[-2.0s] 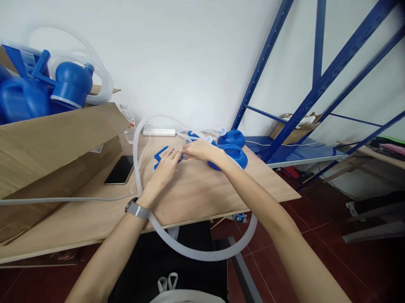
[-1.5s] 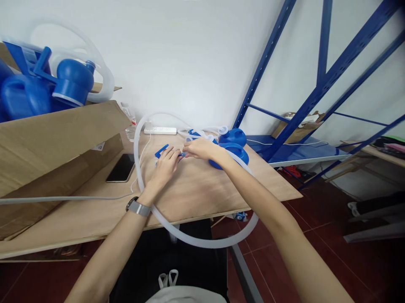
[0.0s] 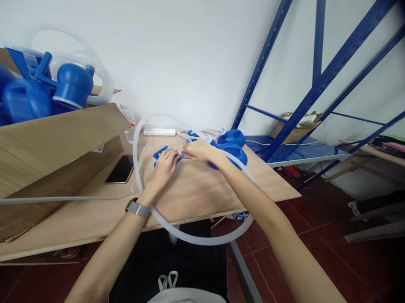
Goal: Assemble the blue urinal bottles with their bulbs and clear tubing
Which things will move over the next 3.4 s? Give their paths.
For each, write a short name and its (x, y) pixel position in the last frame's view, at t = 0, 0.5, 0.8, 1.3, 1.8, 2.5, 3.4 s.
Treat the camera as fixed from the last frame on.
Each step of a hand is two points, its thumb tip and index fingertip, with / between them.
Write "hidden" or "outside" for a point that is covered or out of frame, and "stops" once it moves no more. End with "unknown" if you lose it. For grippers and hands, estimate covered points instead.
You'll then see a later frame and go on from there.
blue bulb with handle: (163, 157) (163, 159) (163, 158) (164, 158) (167, 152) (170, 149) (164, 152)
clear corrugated tube: (177, 234) (178, 229) (178, 228) (178, 230) (178, 227) (177, 228) (170, 204)
left hand: (177, 157)/(180, 155) (173, 163)/(179, 154) (174, 165)/(181, 153) (178, 158)/(180, 155) (176, 159)/(176, 147) (176, 153)/(149, 136) (170, 156)/(156, 151)
right hand: (185, 156)/(186, 155) (184, 156)/(184, 156) (186, 156)/(185, 156) (185, 156)/(185, 156) (186, 149)/(185, 147) (191, 147)/(187, 144) (229, 153)/(229, 144)

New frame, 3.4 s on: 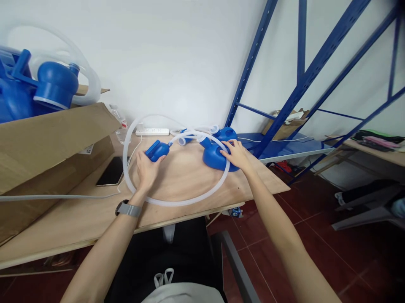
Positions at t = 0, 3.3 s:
blue urinal bottle: (220, 157) (232, 164)
blue bulb with handle: (157, 151) (171, 155)
clear corrugated tube: (165, 204) (170, 188)
right hand: (221, 151)/(222, 142) (237, 149)/(236, 148)

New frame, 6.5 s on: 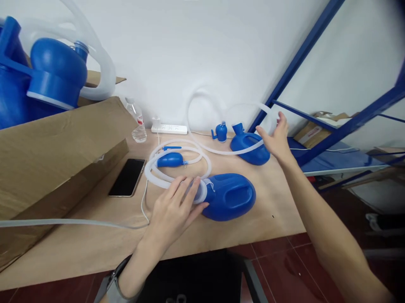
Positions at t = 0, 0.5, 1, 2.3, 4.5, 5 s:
blue urinal bottle: (228, 196) (234, 203) (239, 206) (247, 208) (266, 193) (266, 193)
blue bulb with handle: (170, 160) (170, 160) (170, 160) (170, 160) (170, 160) (190, 159)
clear corrugated tube: (150, 174) (155, 175) (157, 181) (151, 203) (184, 233) (184, 233)
left hand: (206, 199)/(201, 179) (211, 196)/(210, 177) (210, 192)/(201, 172) (233, 197)/(214, 206) outside (183, 172)/(182, 153)
right hand: (253, 131)/(275, 118) (218, 183)/(210, 174) (218, 175)/(215, 162) (213, 197)/(214, 186) (182, 161)/(182, 152) (199, 163)/(196, 151)

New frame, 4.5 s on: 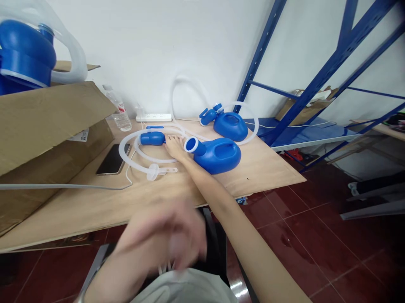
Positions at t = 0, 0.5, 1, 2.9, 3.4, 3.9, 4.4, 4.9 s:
blue bulb with handle: (153, 138) (169, 137) (169, 139) (167, 140) (167, 140) (169, 142) (166, 139) (158, 140)
clear corrugated tube: (123, 152) (123, 152) (190, 169) (194, 163) stops
left hand: (189, 211)/(190, 218) (166, 150)/(163, 133) (168, 147)/(166, 132) (164, 143)/(166, 131) (164, 143)/(165, 135) (162, 144)/(168, 134) (162, 144)/(161, 132) (175, 147)/(178, 136)
right hand: (166, 143)/(165, 135) (180, 142)/(178, 132) (176, 145)/(175, 136) (179, 138)/(175, 139) (181, 140)/(176, 141) (180, 140)/(177, 142) (179, 141)/(178, 132) (177, 145)/(176, 140)

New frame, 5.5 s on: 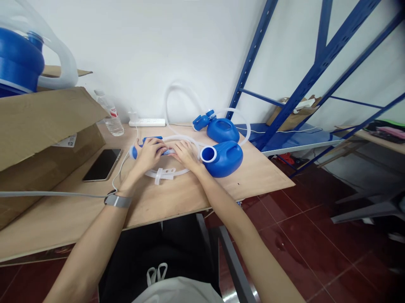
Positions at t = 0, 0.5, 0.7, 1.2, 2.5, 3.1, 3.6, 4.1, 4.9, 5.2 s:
blue bulb with handle: (147, 148) (144, 152) (143, 155) (142, 157) (165, 143) (163, 147) (162, 146) (169, 146) (174, 142) (174, 143)
translucent round lid: (133, 152) (130, 157) (129, 161) (127, 163) (146, 143) (146, 144) (144, 142) (144, 143) (146, 141) (147, 140)
white rubber ring: hidden hidden hidden hidden hidden hidden hidden (155, 146) (163, 141) (162, 142)
left hand: (164, 146)/(167, 150) (167, 150)/(168, 152) (166, 150)/(167, 152) (165, 151)/(165, 154) (168, 150)/(159, 131) (149, 138)/(150, 137) (151, 135)/(149, 138) (139, 133)/(148, 135) (155, 136)/(152, 130) (158, 134)/(156, 135)
right hand: (167, 154)/(167, 148) (167, 157)/(169, 151) (167, 158)/(168, 151) (168, 157)/(167, 151) (179, 147)/(173, 138) (177, 151)/(172, 140) (177, 149)/(171, 136) (185, 149)/(178, 133) (188, 145)/(183, 130) (187, 147)/(181, 131)

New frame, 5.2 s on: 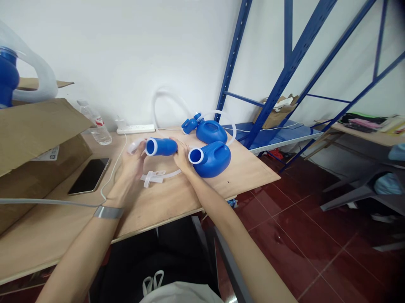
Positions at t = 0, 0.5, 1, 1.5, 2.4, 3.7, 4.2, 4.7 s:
blue bulb with handle: (163, 147) (165, 148) (166, 147) (166, 147) (165, 148) (155, 153) (151, 152) (160, 161)
clear corrugated tube: (172, 174) (171, 173) (171, 174) (172, 174) (171, 174) (169, 176) (167, 178) (120, 157)
translucent round lid: (134, 147) (118, 143) (121, 156) (124, 170) stops
white rubber ring: (151, 147) (156, 149) (156, 147) (156, 146) (150, 163) (161, 170) (161, 170) hidden
left hand: (145, 140)/(143, 141) (129, 137)/(136, 145) unknown
right hand: (177, 151)/(169, 136) (175, 151)/(168, 139) (176, 151)/(169, 138) (178, 151)/(171, 139) (177, 151)/(171, 140) (166, 157)/(159, 150) (163, 153)/(160, 148) (159, 158)/(154, 155)

